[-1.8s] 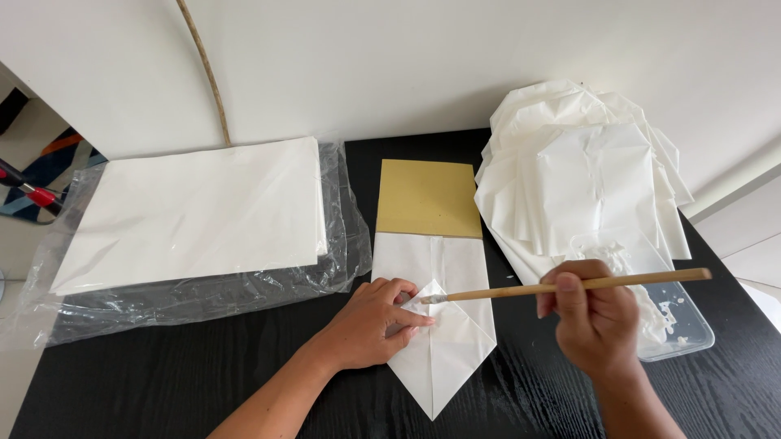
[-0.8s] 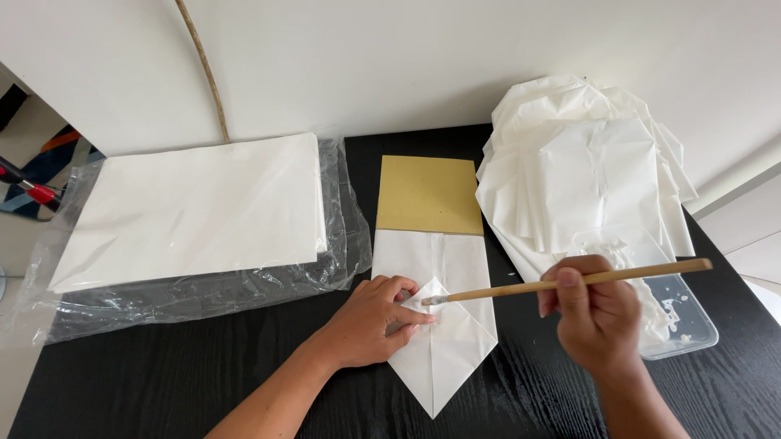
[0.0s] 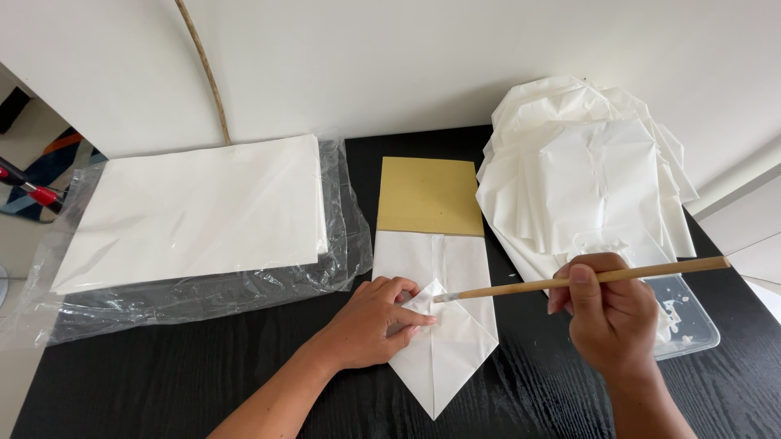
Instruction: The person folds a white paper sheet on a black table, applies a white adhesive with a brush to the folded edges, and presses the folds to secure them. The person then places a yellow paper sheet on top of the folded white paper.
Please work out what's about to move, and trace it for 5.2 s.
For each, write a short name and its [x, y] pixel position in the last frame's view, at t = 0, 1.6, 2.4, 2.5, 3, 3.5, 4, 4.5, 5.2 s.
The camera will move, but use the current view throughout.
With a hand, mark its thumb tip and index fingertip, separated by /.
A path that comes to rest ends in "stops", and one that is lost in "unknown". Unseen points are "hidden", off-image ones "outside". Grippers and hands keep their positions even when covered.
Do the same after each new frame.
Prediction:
wooden-handled glue brush: [581, 279] [695, 369] [684, 353] stops
left hand: [414, 329]/[435, 325] [418, 332]/[409, 252] [420, 330]/[412, 254] [422, 329]/[412, 254] [420, 330]/[415, 256] [419, 328]/[428, 303] [424, 320]/[426, 315] [428, 336]/[426, 319] [436, 349]/[426, 320]
right hand: [578, 266]/[562, 284] [721, 388]/[714, 380] outside [524, 422]/[538, 405] [431, 318]/[445, 301] [439, 341]/[438, 319] [435, 330]/[440, 322] [431, 342]/[447, 323] [435, 354]/[447, 338]

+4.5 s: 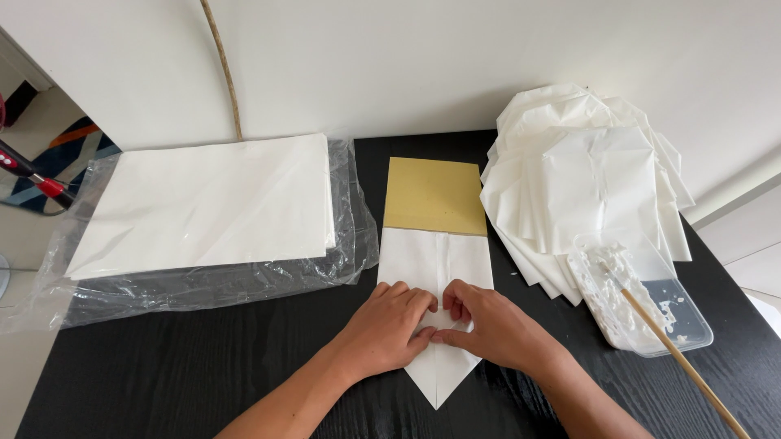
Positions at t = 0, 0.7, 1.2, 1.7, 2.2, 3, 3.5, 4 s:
folded white paper sheet: [438, 302] [438, 302] [440, 304] [440, 304] [439, 313] [441, 369] [442, 383] [442, 397]
yellow paper sheet: [434, 195] [434, 195] [434, 195] [434, 195] [434, 195] [440, 246] [432, 263] [432, 263]
left hand: [434, 330]/[431, 315] [441, 343]/[432, 315] [437, 335]/[433, 313] [439, 343]/[433, 314] [439, 351]/[438, 314] outside/[431, 426] unknown
right hand: [436, 336]/[452, 318] [440, 348]/[452, 333] [450, 326]/[462, 321] [441, 350]/[455, 327] [446, 423]/[437, 357] outside unknown

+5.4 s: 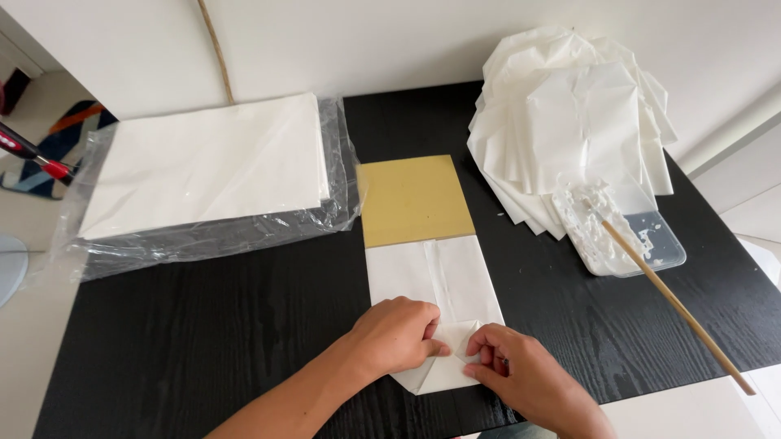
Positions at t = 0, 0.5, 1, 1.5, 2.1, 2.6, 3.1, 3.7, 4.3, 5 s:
wooden-handled glue brush: [665, 293] [665, 293] [665, 293] [665, 293] [665, 293] [665, 293] [735, 307] [751, 328] [764, 310] [655, 283]
folded white paper sheet: [433, 310] [432, 306] [429, 295] [430, 294] [433, 276] [438, 275] [440, 276] [437, 282] [433, 281] [438, 272]
yellow paper sheet: [414, 200] [405, 198] [389, 189] [413, 177] [413, 177] [413, 177] [437, 170] [428, 172] stops
left hand: [449, 352]/[419, 342] [451, 346]/[418, 337] [456, 335]/[418, 323] [458, 333]/[419, 323] [446, 312]/[419, 304] [475, 361]/[425, 318] [456, 356]/[445, 353] [430, 360]/[429, 368] [410, 348]/[405, 357] [422, 350]/[411, 346]
right hand: [468, 370]/[472, 364] [475, 367]/[477, 361] [435, 367]/[463, 365] [429, 371]/[464, 369] [438, 369]/[448, 355] [662, 344]/[729, 333] outside outside outside outside/[746, 286]

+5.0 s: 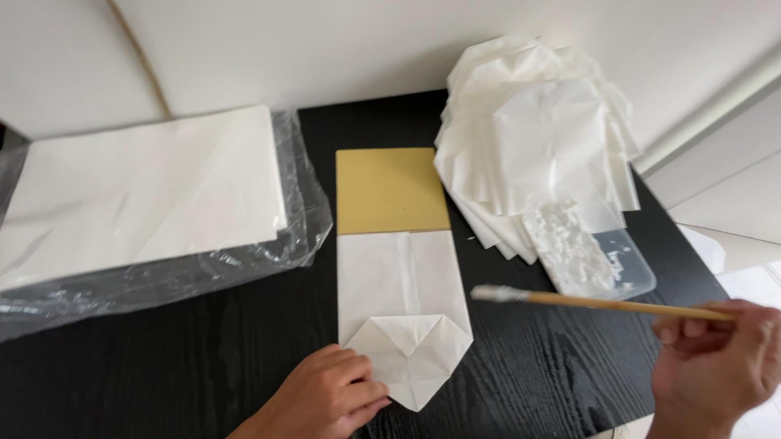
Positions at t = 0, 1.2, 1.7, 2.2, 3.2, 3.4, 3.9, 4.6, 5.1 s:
wooden-handled glue brush: [622, 306] [479, 268] [497, 279] [494, 283] [498, 290] [493, 284] [501, 291] [497, 282] [505, 285]
left hand: [389, 401]/[377, 397] [404, 399]/[351, 370] [402, 397]/[352, 369] [402, 396]/[354, 367] [403, 396]/[354, 366] [404, 396]/[355, 368] [397, 398]/[353, 369] [405, 401]/[357, 367] [401, 402]/[359, 365]
right hand: [752, 308]/[712, 319] [506, 209]/[492, 239] [528, 217]/[514, 246] [530, 230]/[525, 252] [536, 229]/[529, 249] [528, 232]/[520, 252] [537, 227]/[535, 252] [530, 234]/[519, 259] [537, 240]/[528, 263]

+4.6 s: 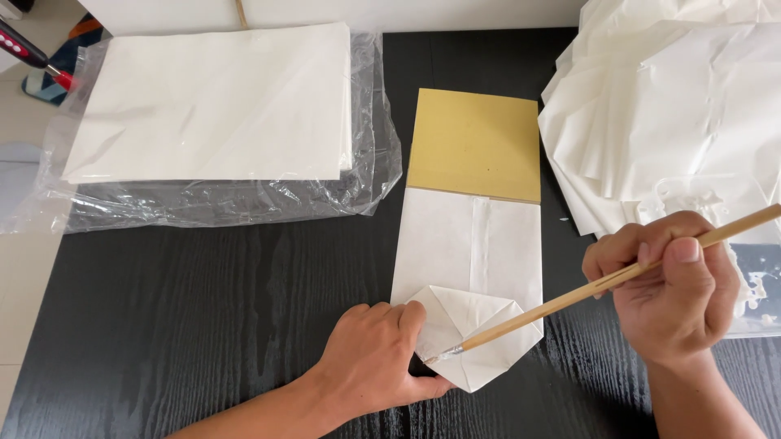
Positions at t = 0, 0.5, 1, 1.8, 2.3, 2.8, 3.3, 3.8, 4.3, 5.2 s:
wooden-handled glue brush: [604, 284] [612, 290] [630, 303] [629, 296] [637, 304] [640, 320] [649, 326] [655, 327] [646, 306] [621, 272]
left hand: [451, 383]/[406, 336] [446, 382]/[408, 334] [451, 387]/[408, 333] [458, 399]/[407, 331] [468, 403]/[406, 335] [462, 400]/[408, 333] [469, 404]/[406, 334] [466, 403]/[408, 335] [464, 401]/[407, 335] [461, 398]/[406, 337]
right hand: [683, 236]/[650, 264] [689, 245]/[659, 272] [725, 236]/[702, 270] [713, 234]/[684, 272] [767, 234]/[726, 264] [761, 248]/[727, 277] outside/[761, 279] outside/[764, 282] [766, 228]/[728, 265] [676, 204]/[654, 246]

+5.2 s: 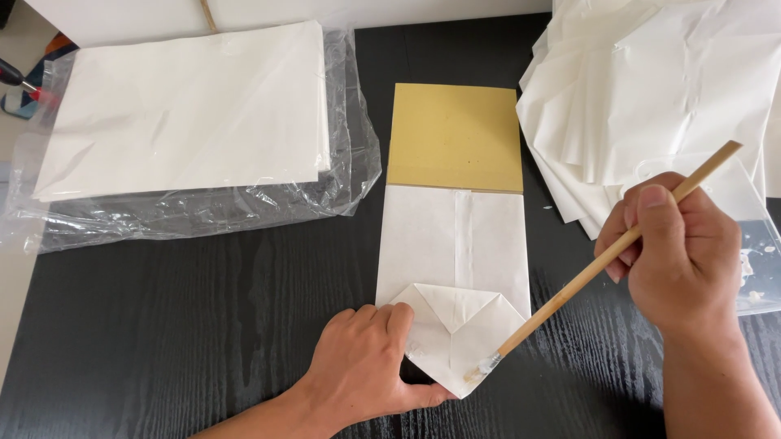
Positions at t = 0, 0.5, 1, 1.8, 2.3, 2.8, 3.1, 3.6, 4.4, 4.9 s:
wooden-handled glue brush: [603, 260] [605, 263] [614, 267] [642, 278] [640, 270] [640, 280] [616, 265] [602, 267] [641, 260] [634, 262]
left hand: [453, 397]/[394, 338] [445, 391]/[397, 336] [445, 392]/[440, 299] stops
right hand: [654, 187]/[634, 232] [649, 194]/[630, 237] [663, 201]/[637, 241] [702, 218]/[669, 251] [683, 214]/[652, 248] [710, 218]/[674, 254] [654, 199]/[640, 239] [627, 195]/[624, 244] [672, 192]/[667, 240] [665, 189]/[661, 236]

